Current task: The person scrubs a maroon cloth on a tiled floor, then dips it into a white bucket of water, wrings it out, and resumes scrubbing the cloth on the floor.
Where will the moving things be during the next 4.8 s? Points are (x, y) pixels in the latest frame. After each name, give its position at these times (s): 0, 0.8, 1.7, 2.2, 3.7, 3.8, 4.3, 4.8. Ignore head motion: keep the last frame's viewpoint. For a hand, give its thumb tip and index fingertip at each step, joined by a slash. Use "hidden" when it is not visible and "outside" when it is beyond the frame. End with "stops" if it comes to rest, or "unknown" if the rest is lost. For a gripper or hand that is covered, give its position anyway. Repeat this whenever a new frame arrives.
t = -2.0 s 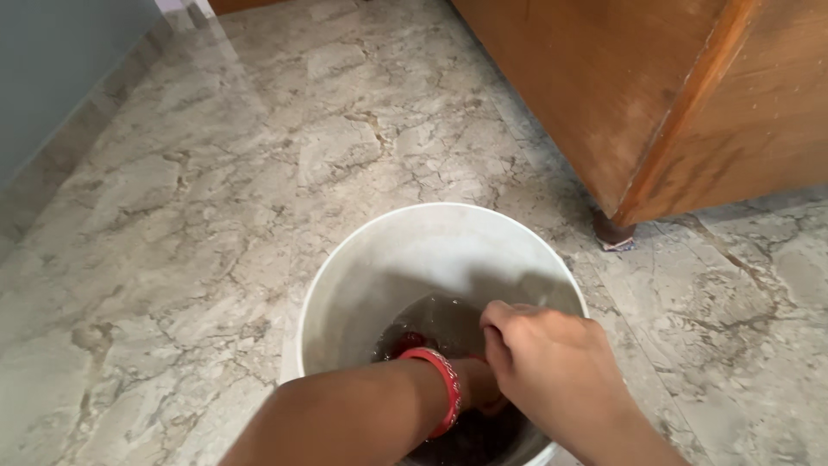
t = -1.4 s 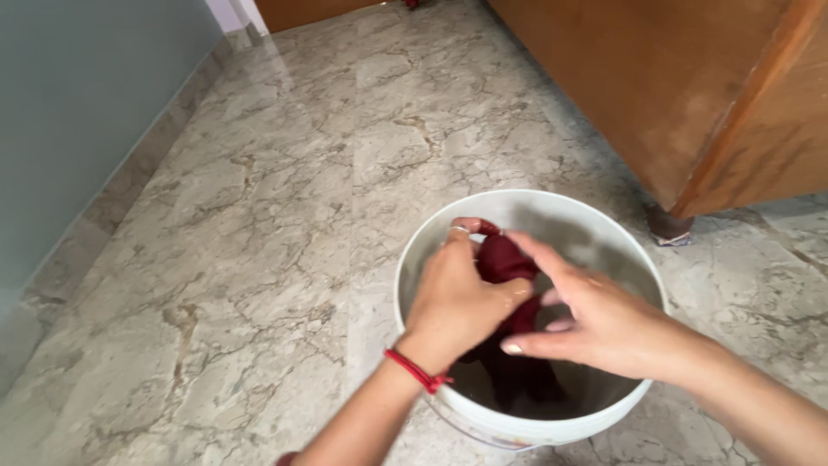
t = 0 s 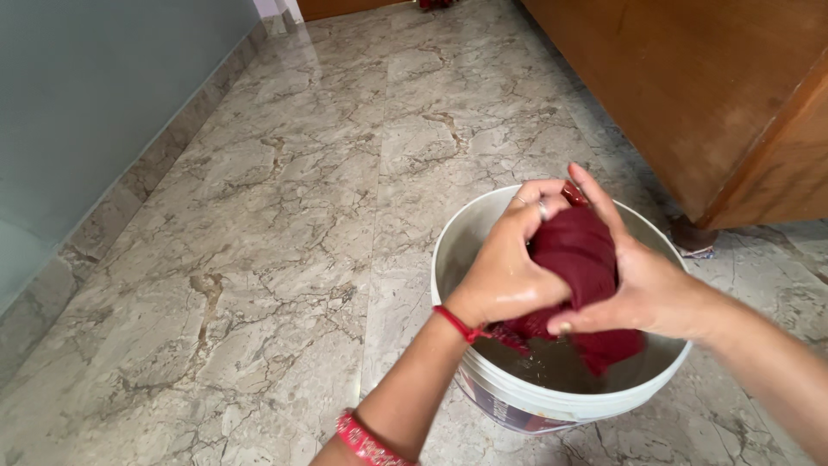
maroon cloth: (578, 278) (585, 293) (584, 254) (631, 167) (584, 177) (576, 192) (587, 213) (571, 293)
left hand: (572, 281)/(582, 223) (528, 275)/(545, 199) (609, 207)/(558, 165) (560, 214)/(524, 217) (529, 205)/(529, 205) (524, 195)/(518, 197) (498, 182)/(539, 175) (616, 229)/(659, 209)
right hand: (558, 332)/(571, 171) (557, 281)/(547, 257) (552, 261)/(575, 253) (581, 166)/(598, 143) (554, 173)/(593, 151) (553, 194)/(611, 159) (591, 182)/(615, 166) (552, 346)/(537, 305)

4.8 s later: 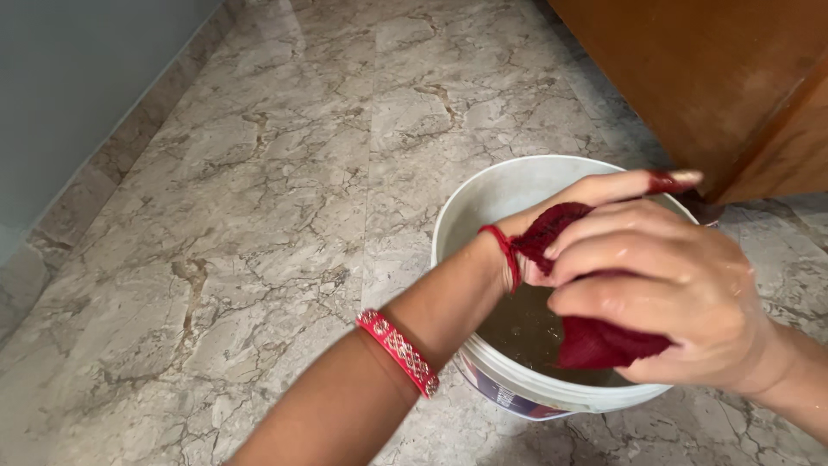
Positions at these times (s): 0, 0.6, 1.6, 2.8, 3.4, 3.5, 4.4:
maroon cloth: (595, 285) (586, 261) (622, 202) (612, 203) (584, 252) (578, 251) (758, 203)
left hand: (642, 216)/(686, 196) (643, 244)/(611, 248) (515, 171)/(558, 145) (680, 168)/(664, 189) (614, 214)/(609, 199) (609, 210)/(601, 191) (542, 220)/(527, 215)
right hand: (576, 340)/(564, 298) (533, 318)/(516, 292) (651, 175)/(676, 142) (536, 281)/(522, 271) (533, 288)/(516, 266) (533, 292)/(516, 272) (740, 113)/(726, 106)

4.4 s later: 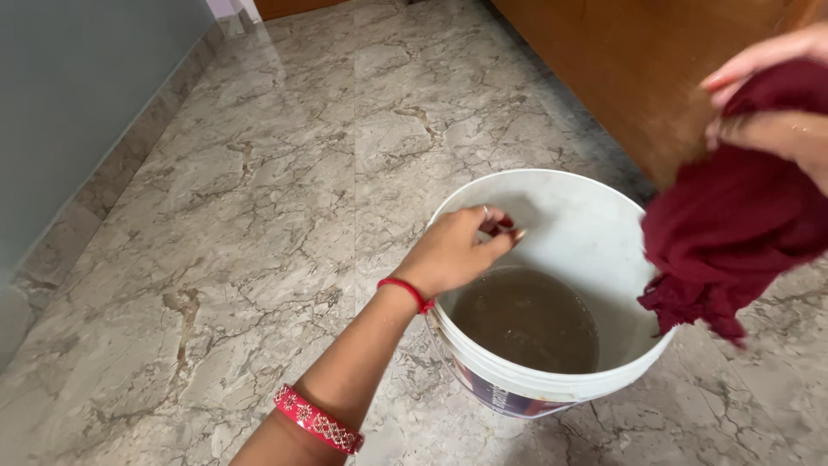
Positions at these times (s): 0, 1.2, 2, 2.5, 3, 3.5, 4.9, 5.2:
maroon cloth: (737, 214) (536, 265) (579, 274) (671, 281) (669, 232) (644, 238) (658, 294) (652, 282)
white plastic bucket: (550, 293) (348, 247) (357, 253) stops
left hand: (521, 234)/(509, 228) (331, 258)/(321, 256) (524, 272)/(507, 240) (637, 259)/(600, 244) (637, 253)/(601, 223) (626, 192)/(607, 236) (673, 270)/(640, 246) (624, 251)/(614, 254)
right hand: (718, 124)/(705, 117) (498, 216)/(488, 198) (551, 230)/(561, 226) (705, 184)/(682, 193) (696, 151)/(684, 165) (740, 140)/(717, 140) (722, 246)/(682, 253) (753, 253)/(716, 252)

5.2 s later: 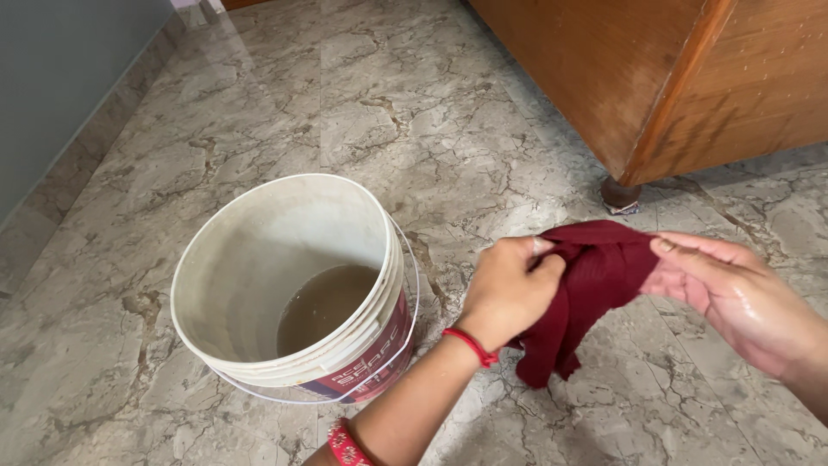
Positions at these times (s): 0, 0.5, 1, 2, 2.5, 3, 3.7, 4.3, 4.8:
maroon cloth: (585, 285) (647, 270) (648, 327) (660, 318) (660, 318) (660, 318) (660, 318) (641, 339) (656, 274)
left hand: (556, 259)/(551, 260) (497, 176)/(491, 182) (515, 361)/(496, 347) (654, 292)/(667, 277) (494, 259)/(482, 244) (514, 284)/(492, 263) (549, 244)/(559, 262) (616, 339)/(603, 294) (625, 278)/(619, 242)
right hand: (673, 251)/(644, 251) (769, 230)/(736, 252) outside/(751, 356) (795, 271)/(651, 296) (792, 271)/(673, 295) outside/(692, 260) (818, 260)/(668, 276) (651, 350)/(677, 314) (658, 291)/(686, 266)

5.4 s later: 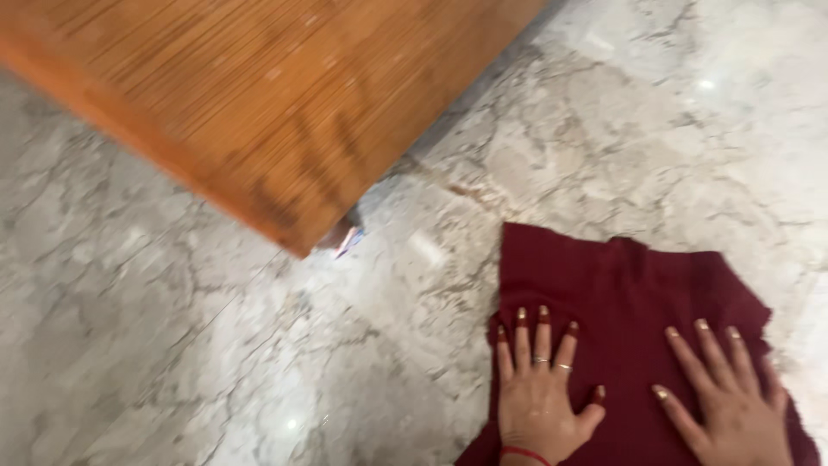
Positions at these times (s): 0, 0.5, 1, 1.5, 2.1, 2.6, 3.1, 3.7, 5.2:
maroon cloth: (624, 356) (681, 294) (726, 130) (694, 68) (597, 123) (571, 162) (631, 155) (631, 116) (694, 242)
left hand: (600, 392)/(567, 323) (642, 309)/(617, 248) (675, 153)/(651, 103) (656, 91)/(633, 51) (535, 168)/(514, 123) (532, 209)/(497, 167) (613, 184)/(590, 144) (609, 143)/(598, 99) (642, 260)/(614, 210)
right hand: (660, 392)/(677, 330) (701, 313)/(728, 258) (734, 146)/(753, 97) (704, 79)/(721, 38) (589, 138)/(598, 96) (581, 184)/(576, 131) (628, 165)/(638, 118) (631, 120)/(642, 87) (706, 254)/(722, 211)

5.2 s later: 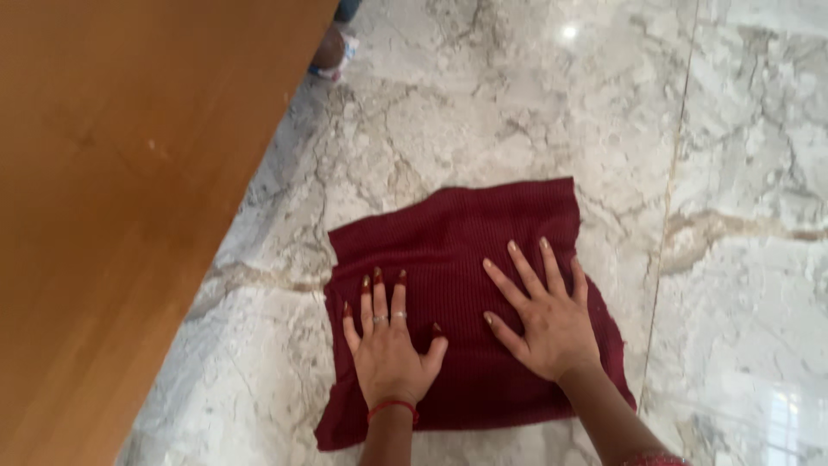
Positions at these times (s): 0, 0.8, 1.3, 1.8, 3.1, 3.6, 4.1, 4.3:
maroon cloth: (468, 311) (428, 171) (398, 135) (282, 252) (577, 380) (576, 241) (567, 174) (569, 162)
left hand: (437, 334)/(394, 282) (400, 177)/(362, 136) (375, 145)/(333, 107) (268, 262)/(189, 258) (554, 406)/(503, 339) (559, 257)/(510, 198) (560, 191)/(524, 133) (558, 169)/(525, 117)
right hand: (486, 317)/(486, 262) (445, 174)/(445, 121) (422, 132)/(417, 92) (314, 267)/(289, 224) (601, 412)/(603, 355) (594, 254)/(597, 203) (578, 187)/(582, 135) (580, 172)/(582, 124)

